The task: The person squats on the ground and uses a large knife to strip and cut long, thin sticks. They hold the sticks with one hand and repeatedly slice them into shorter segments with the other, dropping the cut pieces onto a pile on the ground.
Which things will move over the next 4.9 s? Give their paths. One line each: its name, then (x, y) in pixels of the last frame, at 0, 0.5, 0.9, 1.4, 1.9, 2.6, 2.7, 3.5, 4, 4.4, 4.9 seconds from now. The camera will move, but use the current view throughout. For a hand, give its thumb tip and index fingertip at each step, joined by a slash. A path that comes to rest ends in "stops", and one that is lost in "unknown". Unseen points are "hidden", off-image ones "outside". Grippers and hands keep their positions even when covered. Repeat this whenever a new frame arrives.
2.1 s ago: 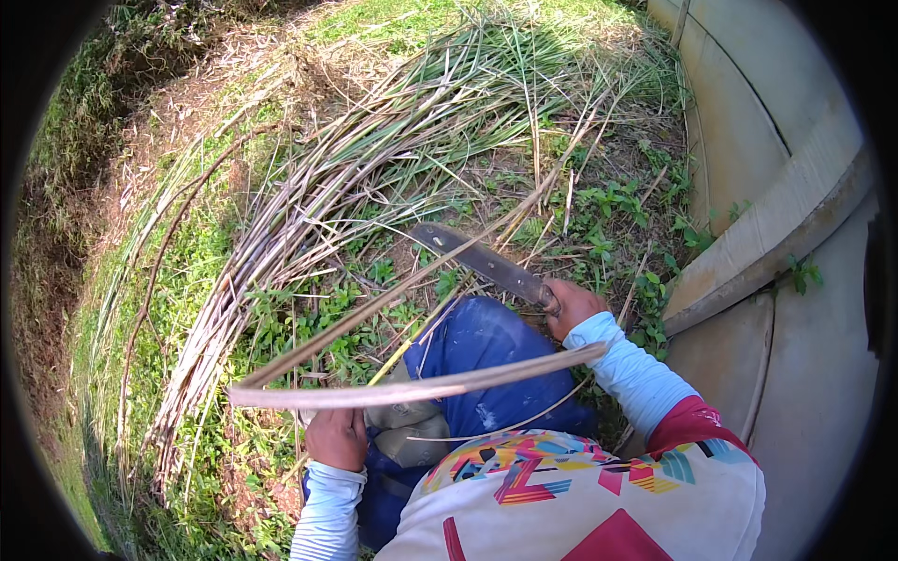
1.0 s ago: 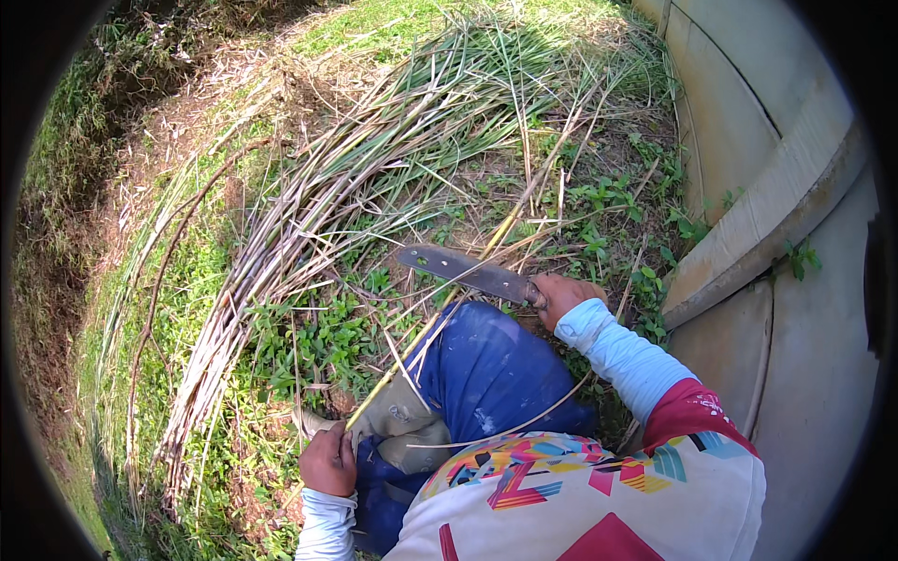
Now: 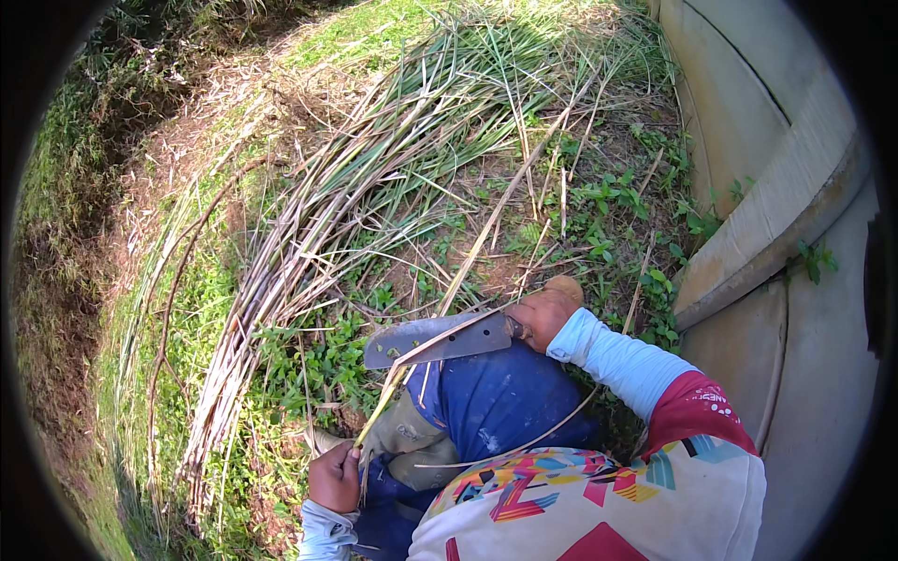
large knife with perforated blade: (463, 334) (518, 217) (541, 276) (533, 288) (524, 285) (588, 215) (568, 237) (486, 301) (569, 248) (518, 278) (524, 288)
long yellow-green cane stalk: (443, 306) (431, 310) (428, 305) (423, 305) (426, 306) (450, 331) (454, 328) (457, 320) (480, 313) (479, 321) (478, 326)
left hand: (354, 452)/(356, 449) (339, 466)/(343, 464) (335, 454)/(342, 460) (326, 457)/(334, 463) (328, 463)/(331, 462) (344, 506)/(346, 497) (361, 504)/(361, 494) (394, 420)/(401, 424) (402, 441)/(404, 447) (403, 446)/(403, 448) (397, 462)/(397, 465)
right hand: (527, 332)/(507, 311) (551, 274)/(555, 248) (581, 316)/(582, 292) (585, 316)/(580, 292) (575, 311)/(569, 288) (595, 248)/(599, 237) (583, 278)/(585, 258) (541, 332)/(534, 304) (575, 296)/(584, 275) (571, 306)/(564, 284) (569, 331)/(565, 303)

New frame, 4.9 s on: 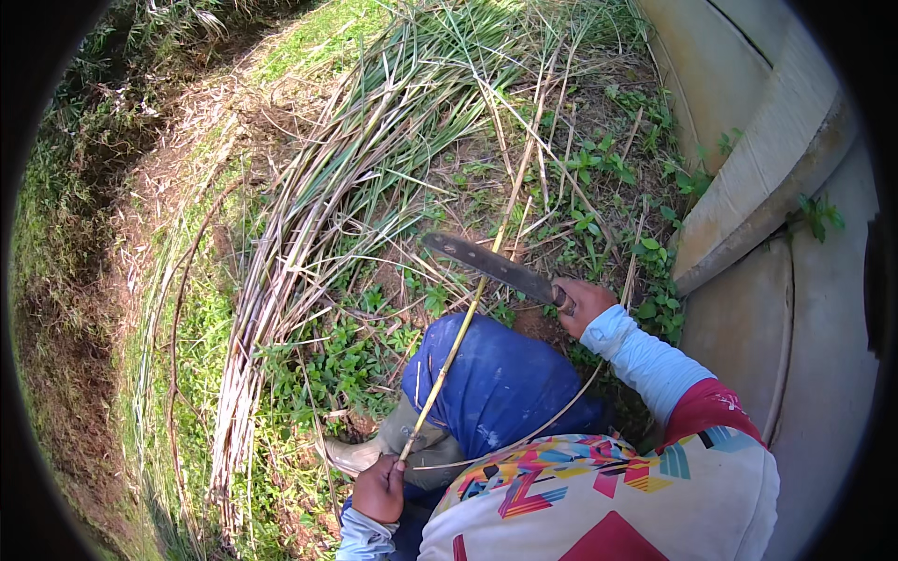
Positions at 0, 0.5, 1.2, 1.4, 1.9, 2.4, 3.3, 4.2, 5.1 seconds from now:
large knife with perforated blade: (511, 273) (550, 189) (480, 344) (475, 348) (527, 227) (539, 205) (564, 190) (488, 309) (500, 255)
long yellow-green cane stalk: (467, 318) (476, 320) (469, 318) (465, 321) (473, 317) (467, 331) (465, 330) (452, 338) (437, 324)
left hand: (401, 464)/(402, 467) (404, 491)/(416, 497) (435, 424)/(441, 413) (432, 429)/(439, 417) (417, 458)/(419, 445) (389, 496)/(384, 487) (381, 493)/(375, 483) (364, 513)/(360, 506) (397, 467)/(397, 458)
right hand: (562, 313)/(555, 284) (577, 241)/(579, 219) (544, 336)/(525, 317) (542, 342)/(523, 325) (576, 274)/(573, 243) (589, 245)/(584, 224) (594, 246)/(596, 220) (556, 314)/(541, 290) (551, 290)/(547, 276)

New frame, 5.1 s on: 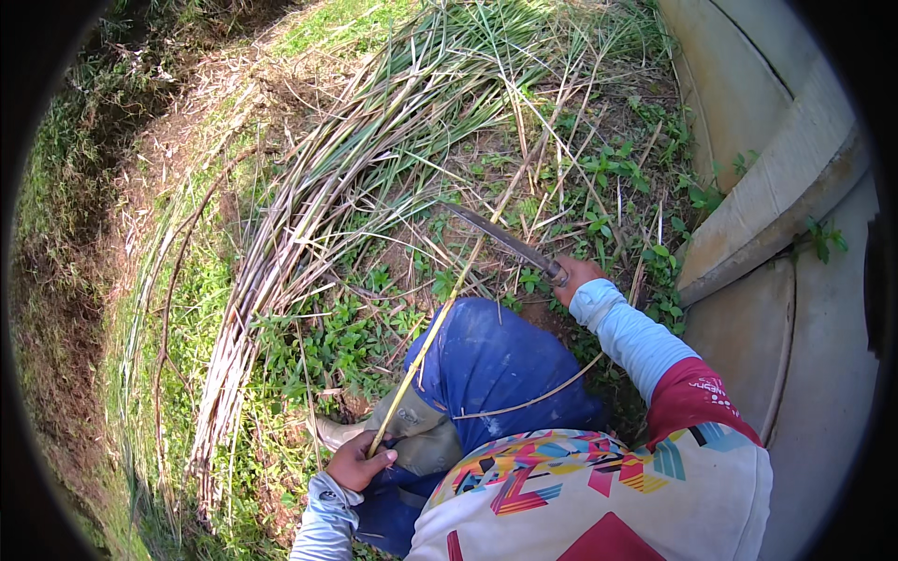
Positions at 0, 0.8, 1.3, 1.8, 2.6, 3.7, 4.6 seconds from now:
large knife with perforated blade: (515, 247) (573, 195) (512, 252) (467, 327) (479, 302) (513, 300) (510, 309)
long yellow-green cane stalk: (446, 309) (473, 304) (473, 310) (456, 313) (450, 327) (486, 336) (488, 332)
left hand: (393, 450)/(393, 442) (394, 440)/(401, 440) (399, 445)/(398, 443) (387, 436)/(383, 431) (379, 447)/(371, 443) (407, 464)/(389, 428) (409, 453)/(412, 442)
right hand: (562, 286)/(559, 272) (596, 248)/(601, 227) (572, 282)/(562, 263) (541, 338)/(528, 310) (545, 313)/(535, 294) (568, 333)/(563, 309) (572, 321)/(565, 299)

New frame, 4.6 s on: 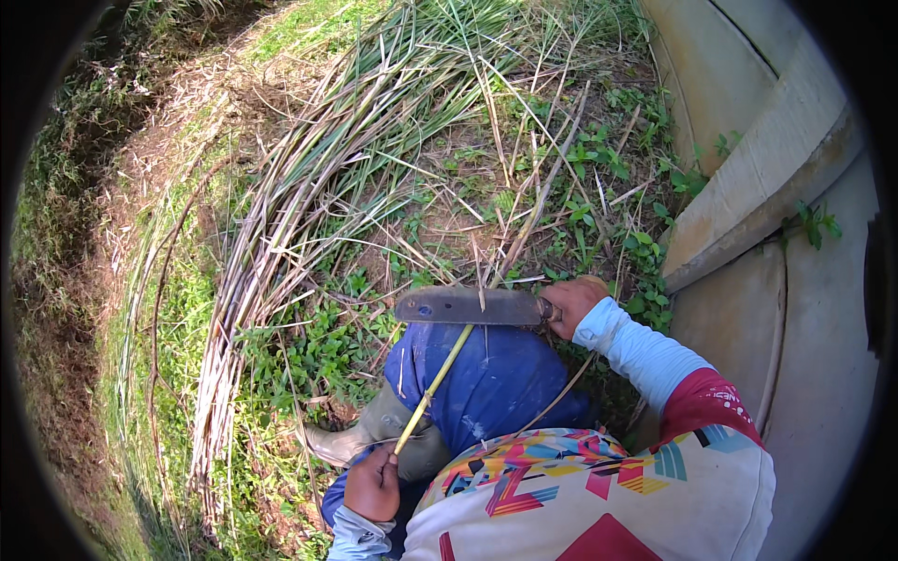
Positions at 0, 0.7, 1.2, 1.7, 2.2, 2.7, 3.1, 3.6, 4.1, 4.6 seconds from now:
large knife with perforated blade: (488, 307) (514, 242) (490, 308) (473, 328) (504, 252) (483, 295) (525, 222) (573, 171) (489, 304) (488, 285)
long yellow-green cane stalk: (466, 332) (478, 309) (462, 326) (464, 322) (471, 318) (472, 321) (467, 305) (461, 338) (457, 350) (460, 335)
left hand: (393, 460)/(396, 448) (410, 461)/(426, 459) (415, 450)/(429, 457) (404, 467)/(405, 463) (400, 482)/(394, 467) (436, 394)/(441, 381) (400, 449)/(403, 439) (387, 484)/(383, 473) (389, 478)/(382, 473) (394, 471)/(392, 468)
right hand: (553, 316)/(544, 294) (562, 288)/(561, 268) (551, 308)/(542, 289) (542, 326)/(532, 306) (562, 291)/(559, 267) (546, 319)/(539, 293) (575, 272)/(575, 251) (601, 225)/(606, 207) (556, 313)/(546, 292) (554, 317)/(550, 293)

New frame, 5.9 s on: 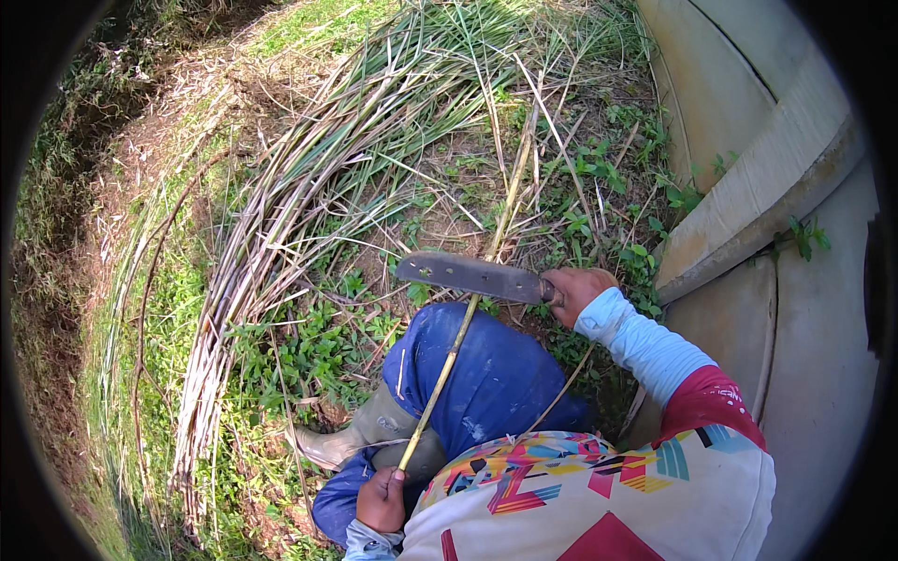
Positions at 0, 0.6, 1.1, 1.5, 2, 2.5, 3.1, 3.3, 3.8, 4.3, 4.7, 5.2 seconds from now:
large knife with perforated blade: (491, 279) (473, 301) (509, 232) (515, 224) (524, 212) (509, 239) (477, 285) (468, 335) (480, 277) (539, 206) (534, 207) (492, 296)
long yellow-green cane stalk: (467, 317) (459, 325) (458, 329) (459, 335) (453, 338) (446, 344) (452, 315) (454, 310) (473, 319) (480, 305) (476, 306) (469, 322)
left hand: (398, 472)/(403, 477) (385, 485)/(394, 492) (376, 500)/(390, 511) (387, 500)/(401, 508) (385, 502)/(394, 502) (353, 531)/(360, 531) (408, 435)/(396, 413) (403, 425)/(404, 417) (401, 455)/(408, 451) (398, 454)/(413, 455) (390, 459)/(401, 469) (398, 469)/(396, 462)
right hand: (559, 303)/(547, 279) (543, 317)/(532, 293) (561, 284)/(558, 256) (559, 277)/(560, 254) (564, 263)/(567, 239) (567, 276)/(563, 254) (545, 319)/(536, 290) (537, 348)/(521, 320) (548, 306)/(539, 280) (586, 261)/(587, 236) (579, 260)/(579, 241) (560, 309)/(547, 284)

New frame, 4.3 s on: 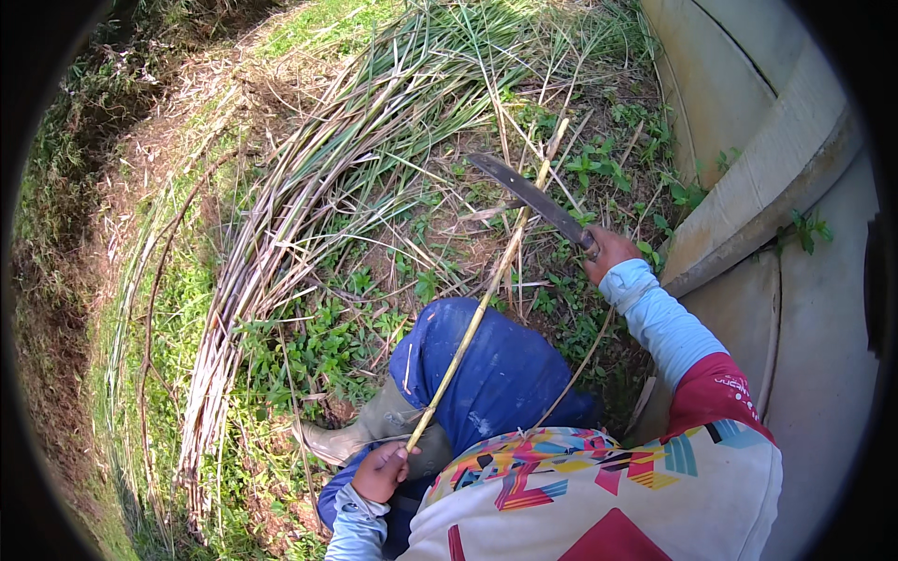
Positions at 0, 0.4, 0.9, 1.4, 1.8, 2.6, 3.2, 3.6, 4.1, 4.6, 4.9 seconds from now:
large knife with perforated blade: (542, 205) (537, 207) (496, 294) (491, 314) (494, 305) (487, 305) (491, 314) (493, 269) (552, 183) (495, 257) (476, 316)
long yellow-green cane stalk: (484, 303) (480, 304) (474, 320) (470, 331) (475, 325) (453, 349) (460, 339) (466, 324) (461, 341) (450, 333) (439, 358)
left hand: (403, 451)/(418, 452) (396, 455)/(407, 466) (403, 465)/(402, 459) (405, 466)/(404, 464) (402, 466)/(410, 471) (405, 467)/(399, 465) (400, 462)/(405, 467) (403, 463)/(405, 468) (397, 473)/(394, 471) (393, 473)/(388, 466) (390, 480)/(384, 470)
right hand: (588, 259)/(589, 234) (581, 258)/(581, 239) (563, 306)/(550, 282) (560, 321)/(548, 296) (562, 321)/(549, 297) (556, 317)/(543, 291) (556, 319)/(541, 295) (556, 303)/(547, 272) (586, 242)/(587, 217) (559, 278)/(551, 260) (546, 313)/(532, 294)

